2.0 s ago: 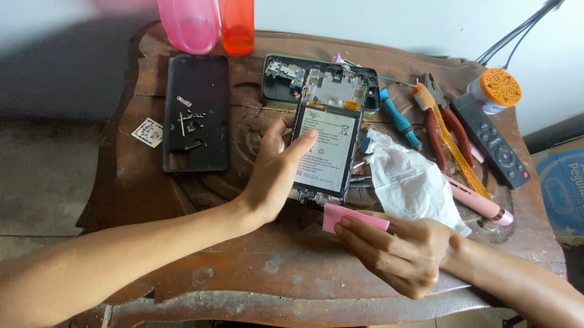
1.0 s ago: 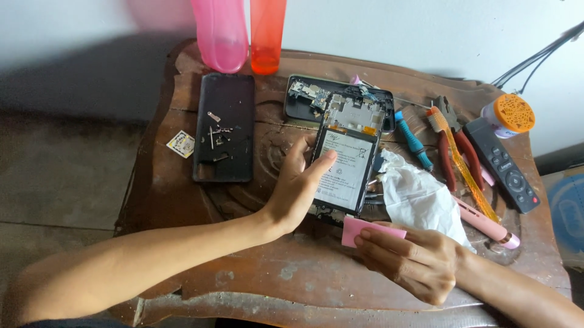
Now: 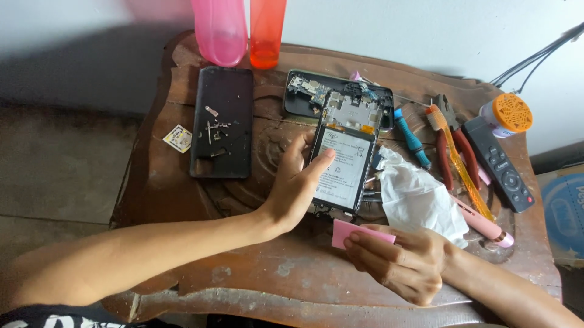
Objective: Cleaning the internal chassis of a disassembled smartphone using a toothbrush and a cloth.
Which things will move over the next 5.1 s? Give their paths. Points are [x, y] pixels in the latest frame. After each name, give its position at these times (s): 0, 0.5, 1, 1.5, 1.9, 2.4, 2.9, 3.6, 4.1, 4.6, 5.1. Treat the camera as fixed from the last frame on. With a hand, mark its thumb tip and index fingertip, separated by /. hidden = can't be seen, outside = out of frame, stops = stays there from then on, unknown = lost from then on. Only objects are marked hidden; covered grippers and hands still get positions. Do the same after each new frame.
smartphone chassis: [344, 157] [345, 161] [347, 155] [359, 169] [366, 167] [364, 170] [368, 172] [366, 170] [348, 147] stops
phone battery: [341, 169] [342, 170] [345, 165] [353, 178] [360, 177] [359, 180] [361, 182] [360, 180] [349, 160] stops
pink plastic card: [362, 237] [460, 143] [455, 110] [446, 131] stops
white tissue cloth: [419, 198] [419, 198] [419, 198] [419, 198] [427, 221] [465, 143] [447, 122] stops
pink tweezers: hidden hidden hidden hidden hidden [420, 195] [420, 195] [452, 181] [478, 169] [464, 176] [487, 229]
left hand: [334, 153]/[330, 142] [336, 156]/[332, 152] [343, 150]/[340, 141] [354, 164]/[348, 156] [361, 159]/[355, 156] [360, 165]/[355, 156] [360, 166]/[356, 160] [361, 167]/[354, 158] [353, 159]/[326, 132] [356, 163]/[325, 119] [365, 189]/[343, 126]
right hand: [352, 250]/[354, 252] [452, 174]/[454, 163] [434, 127]/[436, 120] [454, 151]/[452, 142] [428, 189]/[426, 183] [516, 130]/[519, 124] [455, 176]/[457, 162] [449, 174]/[448, 151] [490, 175]/[480, 157] [461, 200]/[463, 176] [472, 228]/[461, 218]

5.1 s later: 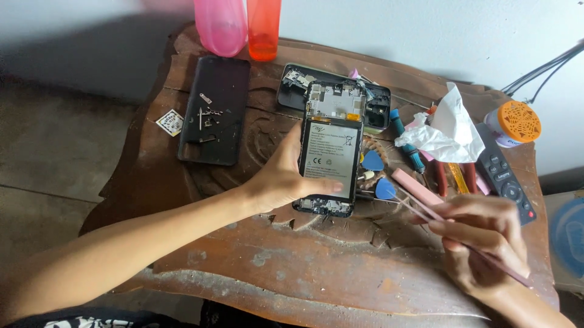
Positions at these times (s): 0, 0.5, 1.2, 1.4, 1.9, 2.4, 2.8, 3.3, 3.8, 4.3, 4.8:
smartphone chassis: [330, 149] [335, 162] [334, 161] [336, 162] [337, 162] [337, 163] [340, 166] [341, 172] [342, 176] [341, 175] [337, 178]
phone battery: [329, 160] [332, 169] [331, 168] [332, 169] [334, 169] [334, 170] [335, 174] [336, 179] [337, 183] stops
pink tweezers: [464, 241] [417, 244] [412, 244] [412, 244] [410, 248] [404, 257] [381, 267] [367, 269] [366, 270] [369, 265] [421, 250]
left hand: [341, 190]/[329, 125] [340, 199]/[342, 137] [341, 198]/[347, 134] [341, 201]/[348, 130] [340, 202]/[347, 127] [340, 201]/[347, 129] [338, 206]/[350, 146] [335, 212]/[354, 148] [335, 216]/[354, 159] [335, 215]/[354, 153] [332, 218]/[353, 160]
right hand: [448, 239]/[439, 228] [395, 241]/[389, 236] [393, 244]/[384, 240] [392, 246]/[381, 241] [386, 248]/[379, 241] [385, 256]/[379, 247] [377, 273]/[371, 268] [373, 279]/[371, 276] [368, 284]/[367, 281] [388, 289]/[376, 280] [395, 245]/[394, 242]

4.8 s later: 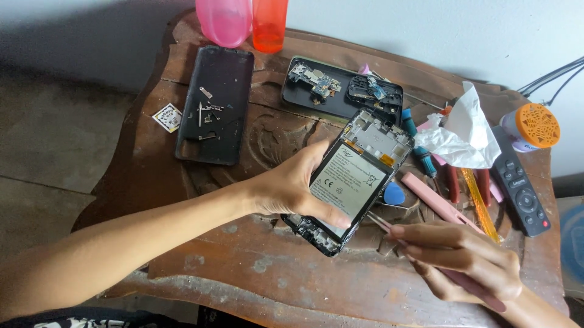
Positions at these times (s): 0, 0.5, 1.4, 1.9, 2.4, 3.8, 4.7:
smartphone chassis: [349, 181] [353, 186] [350, 184] [352, 187] [350, 186] [352, 191] [353, 196]
phone battery: [345, 188] [348, 194] [345, 191] [347, 193] [346, 192] [346, 196] [346, 201]
pink tweezers: [438, 262] [417, 273] [444, 247] [441, 250] [434, 250] [471, 227] [467, 227]
left hand: [344, 225]/[366, 162] [346, 230]/[370, 165] [343, 227]/[370, 163] [343, 230]/[372, 167] [343, 228]/[368, 171] [342, 235]/[374, 172] [334, 243]/[377, 176]
right hand: [409, 255]/[410, 253] [403, 268]/[408, 271] [420, 240]/[422, 239] [417, 245]/[420, 242] [412, 247]/[416, 245] [441, 223]/[447, 219] [441, 224]/[446, 228]

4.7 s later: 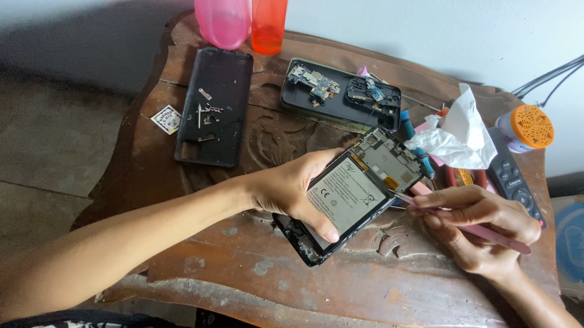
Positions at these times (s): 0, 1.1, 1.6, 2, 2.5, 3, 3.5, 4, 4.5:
smartphone chassis: [351, 194] [358, 161] [356, 160] [356, 164] [355, 165] [354, 169] [354, 171] [344, 177] [339, 183]
phone battery: [345, 200] [353, 184] [353, 183] [354, 186] [354, 186] [359, 190] [361, 192] [377, 165] [400, 140]
pink tweezers: [464, 224] [485, 102] [425, 91] [420, 94] [408, 103] [410, 109] [407, 112] [459, 83] [508, 110]
left hand: [333, 240]/[375, 174] [349, 231]/[352, 134] [346, 228]/[351, 147] [344, 232]/[351, 152] [340, 233]/[351, 148] [340, 232]/[353, 145] [340, 235]/[355, 150] [338, 242]/[356, 148] [337, 242]/[359, 155]
right hand: [438, 222]/[443, 226] [458, 114]/[447, 97] [404, 111]/[392, 74] [402, 109]/[391, 80] [391, 122]/[380, 87] [384, 143]/[373, 108] [385, 147]/[379, 116] [425, 127]/[424, 103] [480, 126]/[494, 89]

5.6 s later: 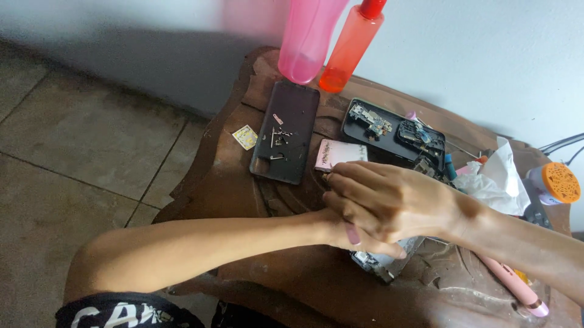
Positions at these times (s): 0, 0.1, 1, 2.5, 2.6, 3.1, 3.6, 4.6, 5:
smartphone chassis: [400, 232] [399, 234] [406, 208] [398, 189] [398, 187] [396, 179] [394, 177] [396, 177] [407, 159]
pink tweezers: [347, 219] [340, 221] [313, 223] [437, 227] [437, 226] [436, 223] [453, 250] stops
left hand: [400, 255]/[383, 213] [401, 257]/[379, 209] [408, 235]/[406, 213] [405, 202]/[389, 153] [405, 198]/[402, 154] [401, 190]/[395, 143] [401, 187]/[392, 140] [405, 188]/[403, 145] [411, 179]/[405, 132]
right hand: [344, 216]/[328, 196] [330, 218]/[321, 197] [331, 210]/[341, 210] [433, 227]/[425, 203] [432, 228]/[424, 198] [432, 224]/[428, 197] [459, 213]/[459, 204] [496, 215]/[497, 211] [532, 210]/[532, 217]

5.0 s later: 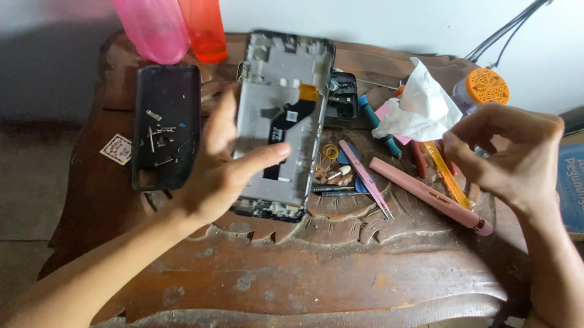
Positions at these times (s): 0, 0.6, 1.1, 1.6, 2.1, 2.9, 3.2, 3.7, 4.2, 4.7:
smartphone chassis: [281, 127] [278, 129] [289, 143] [291, 148] [296, 155] [302, 164] [298, 162] [304, 168] [306, 176] [307, 181]
white tissue cloth: [420, 108] [416, 106] [359, 158] stops
orange toothbrush: [437, 159] [437, 159] [430, 149] [450, 118] [378, 153] [368, 174] [358, 171] [345, 196] [367, 168] [360, 183]
left hand: [287, 150]/[275, 92] [288, 147]/[278, 99] [294, 157]/[282, 97] [296, 164]/[285, 102] [298, 166]/[295, 110] [304, 179]/[286, 112] [303, 177]/[295, 112] [300, 180]/[304, 116] [305, 187]/[309, 123] [308, 197]/[321, 140]
right hand: [450, 136]/[452, 144] [426, 136]/[430, 130] [439, 137]/[444, 137] [450, 131]/[458, 126] [417, 164]/[407, 140] [408, 169]/[394, 150] [401, 171]/[387, 152] [396, 184]/[381, 171] [406, 171]/[386, 163] [397, 180]/[377, 163]

